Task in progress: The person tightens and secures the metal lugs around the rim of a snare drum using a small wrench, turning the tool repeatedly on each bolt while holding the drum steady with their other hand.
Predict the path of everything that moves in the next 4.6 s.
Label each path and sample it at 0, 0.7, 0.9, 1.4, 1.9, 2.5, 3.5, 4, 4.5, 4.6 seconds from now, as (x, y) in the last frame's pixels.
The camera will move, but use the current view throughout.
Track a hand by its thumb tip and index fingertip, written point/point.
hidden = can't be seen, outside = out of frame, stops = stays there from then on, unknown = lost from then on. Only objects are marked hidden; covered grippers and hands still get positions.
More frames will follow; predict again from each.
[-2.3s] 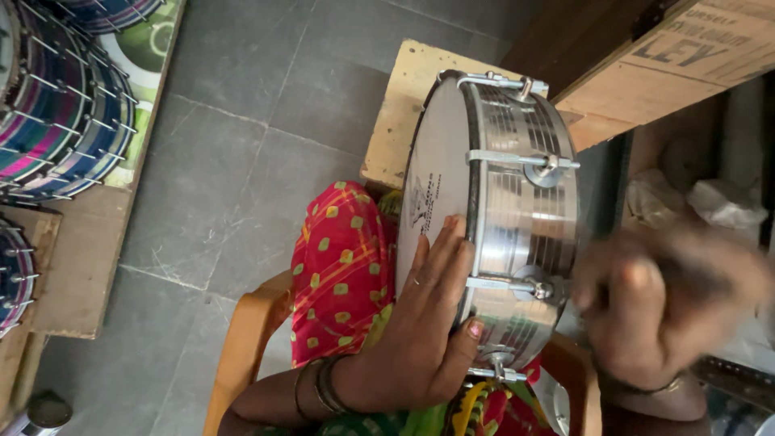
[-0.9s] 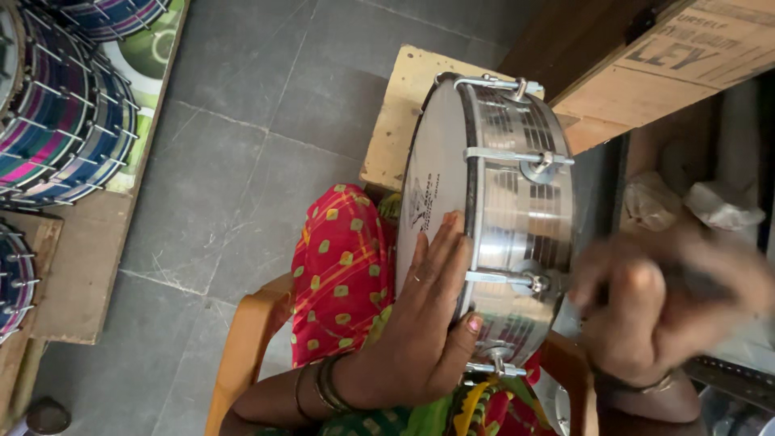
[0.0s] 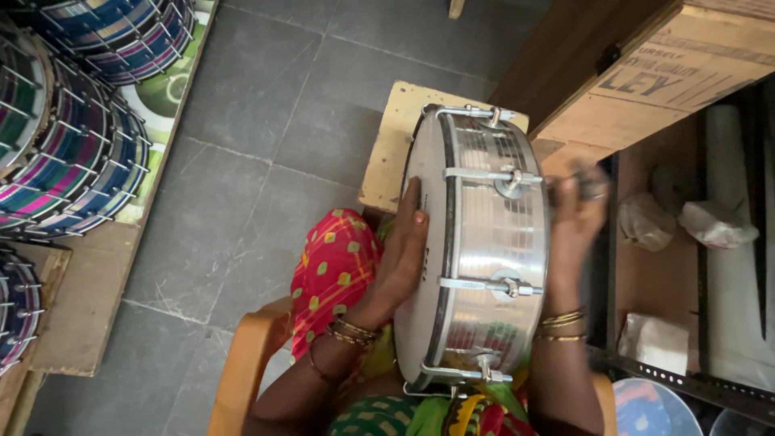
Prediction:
silver snare drum: (475, 248) (490, 231) (469, 232) (450, 241) (436, 237) (438, 240) stops
small metal wrench: (579, 188) hidden hidden hidden (601, 196) (576, 316) (539, 322) (572, 311) (544, 234) (554, 282)
left hand: (422, 214)/(412, 180) (425, 217)/(413, 167) (413, 204)/(409, 155) (401, 203)/(386, 132) (426, 181)/(445, 162) (422, 178)/(448, 164) (532, 168)/(481, 162) (540, 176)/(513, 103) (535, 175)/(479, 137) (535, 174)/(479, 134)
right hand: (569, 179)/(576, 163) (516, 215)/(508, 213) (527, 198)/(519, 197) (460, 233)/(457, 235) (616, 205)/(599, 196) (571, 303)/(562, 291) (526, 249)/(524, 224) (570, 275)/(551, 268) (545, 210)/(537, 191) (544, 241)/(539, 221)

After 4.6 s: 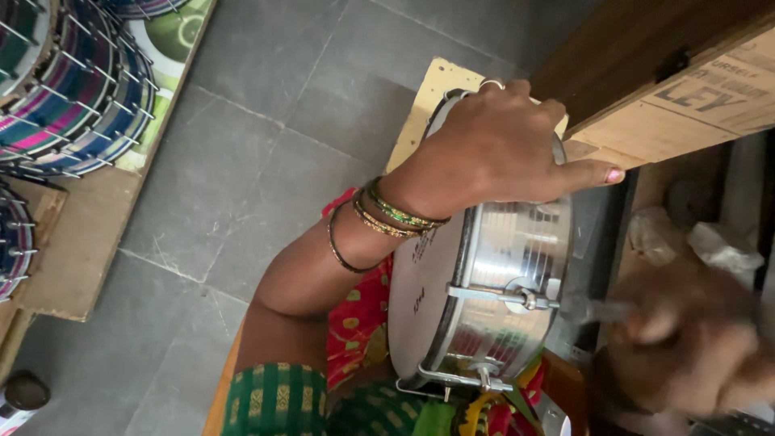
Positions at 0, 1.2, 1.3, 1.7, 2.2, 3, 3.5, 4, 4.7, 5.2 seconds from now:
silver snare drum: (481, 246) (481, 247) (479, 246) (481, 248) (477, 244) (475, 243) (473, 246) (473, 244) (484, 248) (497, 238)
small metal wrench: (636, 315) (618, 252) (631, 308) (606, 265) (605, 336) (601, 326) (611, 352) (588, 261) (601, 206) hidden
left hand: (612, 182)/(541, 126) (604, 178)/(534, 136) (608, 179)/(533, 138) (604, 175)/(531, 137) (609, 178)/(532, 133) (608, 177)/(527, 141) (606, 181)/(526, 138) (611, 167)/(525, 137) (444, 166)/(435, 119) (450, 175)/(440, 143)
right hand: (628, 265)/(624, 240) (622, 224)/(623, 196) (628, 254)/(632, 225) (613, 232)/(614, 201) (606, 288)/(622, 253) (604, 267)/(624, 240) (601, 281)/(621, 248) (614, 210)/(627, 184) (600, 191)/(608, 170) (550, 222)/(540, 207)

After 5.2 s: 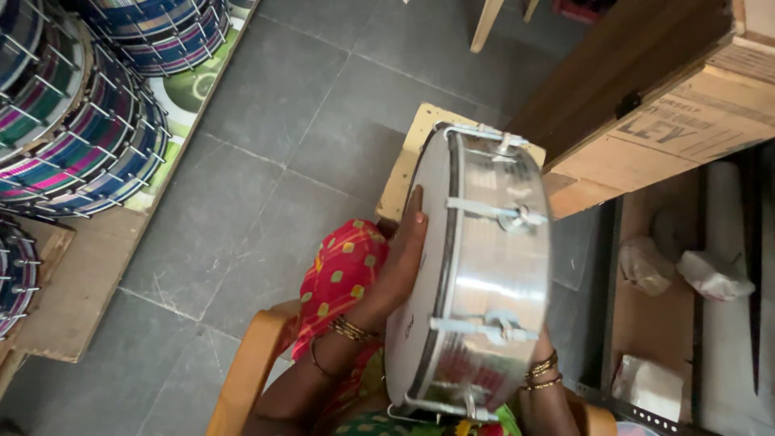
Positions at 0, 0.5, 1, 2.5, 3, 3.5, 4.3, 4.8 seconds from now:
silver snare drum: (470, 271) (479, 250) (484, 218) (453, 243) (446, 245) (435, 256) (433, 241) (435, 228)
small metal wrench: hidden hidden hidden (629, 307) (591, 326) (564, 268) (520, 272) (552, 342)
left hand: (419, 214)/(415, 187) (405, 192)/(407, 150) (407, 186)/(413, 123) (446, 249)/(454, 240) (436, 268)/(444, 261) (447, 295)/(454, 243) (441, 297)/(442, 229) (438, 297)/(439, 229)
right hand: (520, 256)/(512, 243) (529, 250)/(514, 235) (535, 241)/(516, 225) (681, 291)/(634, 301) (649, 375)/(663, 375) (594, 229)/(597, 212) (533, 234)/(542, 217) (585, 368)/(568, 360)

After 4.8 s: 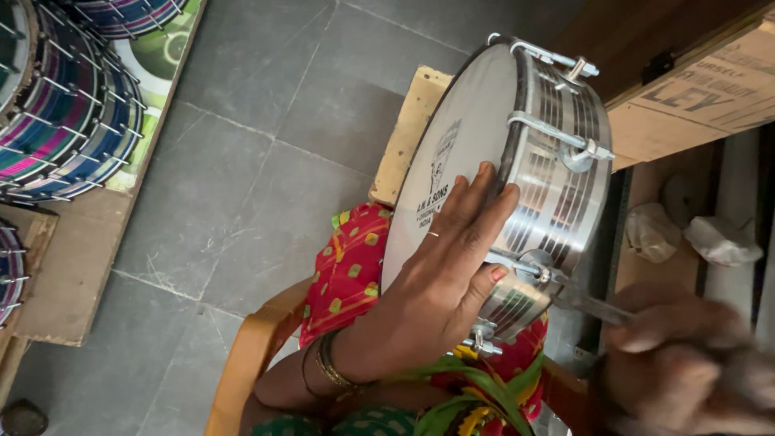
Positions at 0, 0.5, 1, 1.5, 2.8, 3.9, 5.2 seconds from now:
small metal wrench: (624, 319) (623, 235) (598, 326) (633, 325) (657, 241) (635, 309) (640, 320)
left hand: (500, 272)/(509, 192) (500, 274)/(506, 194) (502, 270)/(508, 187) (496, 267)/(464, 172) (490, 268)/(451, 235) (498, 282)/(488, 201) (501, 283)/(491, 202)
right hand: (673, 349)/(639, 337) (663, 209)/(648, 201) (623, 341)/(611, 325) (665, 316)/(670, 296) (682, 238)/(653, 218) (667, 289)/(697, 257) (669, 350)/(690, 319)

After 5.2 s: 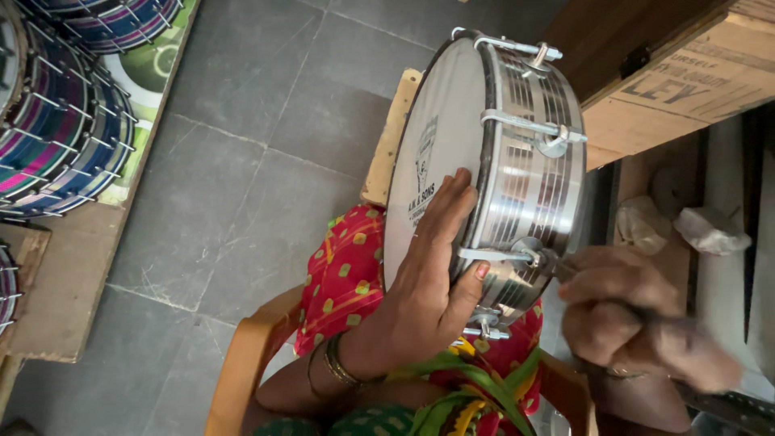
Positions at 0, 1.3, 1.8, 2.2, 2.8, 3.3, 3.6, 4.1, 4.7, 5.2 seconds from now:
silver snare drum: (487, 183) (493, 188) (493, 186) (491, 184) (513, 208) (499, 233) (490, 232) (474, 227) (478, 227) (481, 227)
small metal wrench: (612, 297) (609, 201) (612, 288) (619, 226) (629, 248) (678, 352) (626, 301) (577, 193) (575, 202) (626, 270)
left hand: (480, 268)/(465, 191) (485, 254)/(471, 178) (488, 257)/(473, 180) (488, 255)/(472, 179) (513, 221)/(479, 118) (490, 248)/(471, 158) (482, 263)/(467, 173) (476, 273)/(462, 188) (472, 281)/(462, 196) (473, 282)/(463, 201)
right hand: (641, 325)/(656, 292) (629, 168)/(640, 133) (614, 304)/(616, 298) (653, 202)/(682, 169) (635, 247)/(658, 219) (717, 375)/(758, 367) (642, 334)/(691, 341) (597, 161)/(592, 124) (595, 175)/(589, 143) (619, 274)/(635, 245)

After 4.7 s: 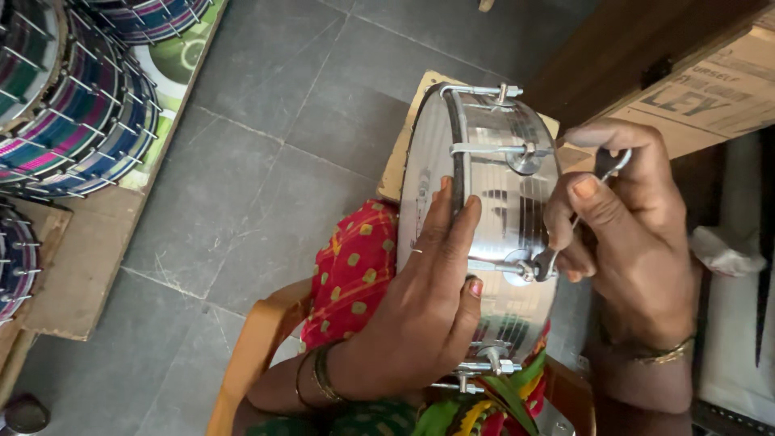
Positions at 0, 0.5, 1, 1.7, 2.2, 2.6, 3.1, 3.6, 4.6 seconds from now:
silver snare drum: (481, 234) (484, 234) (489, 238) (486, 235) (481, 236) (479, 238) (483, 237) (489, 236) (484, 249)
small metal wrench: (579, 213) (626, 282) (639, 321) (628, 321) (600, 224) (617, 314) (630, 316) (611, 229) (566, 216)
left hand: (472, 287)/(466, 203) (474, 288)/(467, 207) (472, 294)/(468, 211) (474, 294)/(469, 215) (473, 292)/(466, 211) (470, 296)/(468, 215) (475, 295)/(471, 213) (477, 293)/(472, 208) (425, 242)/(418, 183)
right hand: (599, 187)/(594, 155) (620, 286)/(637, 258) (628, 283)/(671, 244) (638, 301)/(624, 276) (640, 221)/(637, 199) (632, 311)/(602, 271) (655, 330)/(624, 302) (619, 202)/(638, 164) (548, 216)/(540, 206)

